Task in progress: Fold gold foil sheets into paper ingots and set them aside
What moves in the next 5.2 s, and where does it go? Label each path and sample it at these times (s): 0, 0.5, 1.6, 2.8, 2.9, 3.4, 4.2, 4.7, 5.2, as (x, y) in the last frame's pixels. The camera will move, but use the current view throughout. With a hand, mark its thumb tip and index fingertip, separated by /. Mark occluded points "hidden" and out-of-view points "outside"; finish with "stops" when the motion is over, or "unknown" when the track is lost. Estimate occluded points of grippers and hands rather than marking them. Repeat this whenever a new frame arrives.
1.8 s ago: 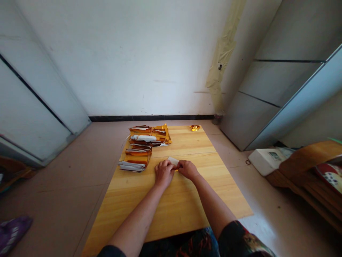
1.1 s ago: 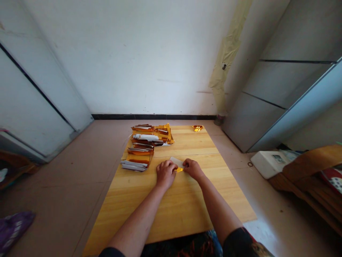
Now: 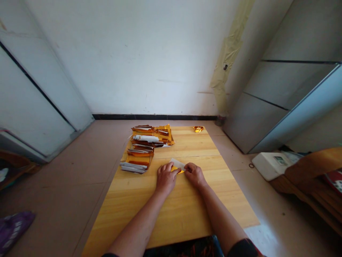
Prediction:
left hand: (174, 174)/(181, 169) (176, 175)/(181, 170) (175, 178)/(181, 177) (177, 174)/(183, 172) (176, 174)/(182, 170) (178, 174)/(181, 175) (178, 175)/(181, 177) stops
right hand: (188, 172)/(184, 170) (189, 174)/(185, 172) (185, 176)/(179, 173) (187, 180)/(184, 174) (186, 180)/(184, 174) (185, 176)/(183, 176) (184, 172)/(183, 173) stops

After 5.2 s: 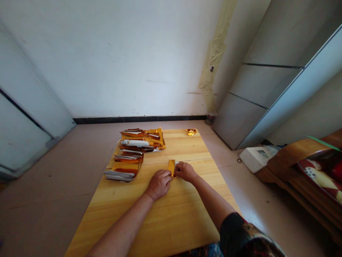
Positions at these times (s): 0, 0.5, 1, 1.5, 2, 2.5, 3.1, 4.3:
right hand: (176, 173)/(176, 173) (176, 173)/(176, 173) (179, 169)/(179, 169) (179, 174)/(178, 171) (180, 172)/(179, 169) (179, 169)/(179, 166) (183, 171)/(179, 168) (176, 176)/(175, 176)

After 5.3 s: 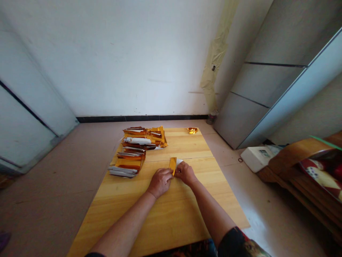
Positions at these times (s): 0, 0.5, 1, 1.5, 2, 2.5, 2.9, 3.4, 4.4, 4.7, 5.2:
gold foil sheet with white backing: (174, 165) (174, 165) (174, 165) (174, 166) (175, 167) (173, 170) (174, 172) (173, 172) stops
left hand: (168, 178)/(174, 179) (167, 177)/(173, 179) (169, 177)/(176, 177) (170, 178)/(176, 177) (171, 176)/(171, 179) (167, 173)/(167, 174) (169, 176)/(169, 176) (169, 176)/(170, 173) (170, 179)/(173, 175) stops
right hand: (176, 174)/(176, 174) (174, 175)/(176, 175) (177, 175)/(175, 174) (178, 168)/(177, 169) (181, 168)/(176, 164) (174, 179)/(175, 177) (180, 183)/(177, 178) (177, 179)/(177, 179) (176, 176)/(175, 176) (180, 176)/(176, 174) (179, 173)/(178, 175)

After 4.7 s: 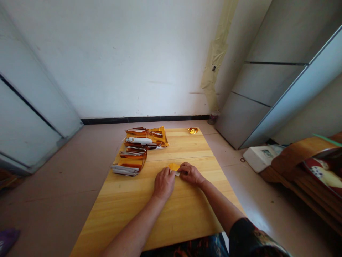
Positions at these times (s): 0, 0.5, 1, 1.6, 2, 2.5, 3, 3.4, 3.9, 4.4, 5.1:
left hand: (172, 175)/(173, 175) (174, 177)/(174, 175) (172, 175)/(173, 174) (170, 179)/(175, 174) (170, 180)/(176, 174) (171, 180)/(176, 174) (171, 180)/(176, 174) (171, 180)/(176, 174) (171, 179)/(176, 174) (167, 180)/(173, 178) (168, 180)/(172, 179)

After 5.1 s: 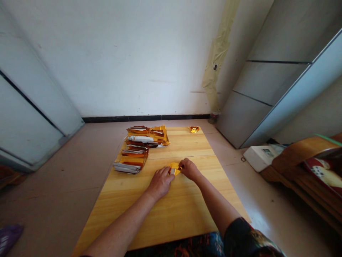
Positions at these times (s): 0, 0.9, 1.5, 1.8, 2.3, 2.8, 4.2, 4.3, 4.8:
left hand: (169, 179)/(173, 178) (170, 172)/(173, 171) (172, 174)/(172, 175) (172, 177)/(174, 177) (168, 181)/(172, 178) stops
right hand: (181, 170)/(179, 167) (181, 173)/(175, 172) (181, 179)/(176, 177) (179, 181)/(174, 179) (175, 182)/(173, 179) (175, 183)/(174, 180) (174, 178)/(172, 179) stops

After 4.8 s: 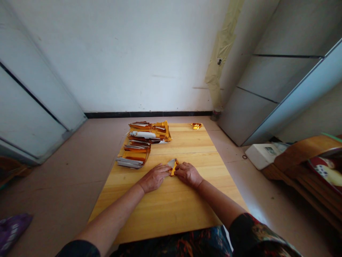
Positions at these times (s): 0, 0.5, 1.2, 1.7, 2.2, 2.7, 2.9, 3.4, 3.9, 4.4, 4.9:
right hand: (176, 174)/(174, 175) (175, 174)/(175, 175) (175, 170)/(175, 172) (174, 168)/(176, 170) (175, 168)/(176, 169) (175, 167)/(177, 169) (175, 167)/(176, 169) (175, 167)/(177, 167) (182, 168)/(183, 167) (176, 171)/(178, 163) (183, 169)/(182, 162)

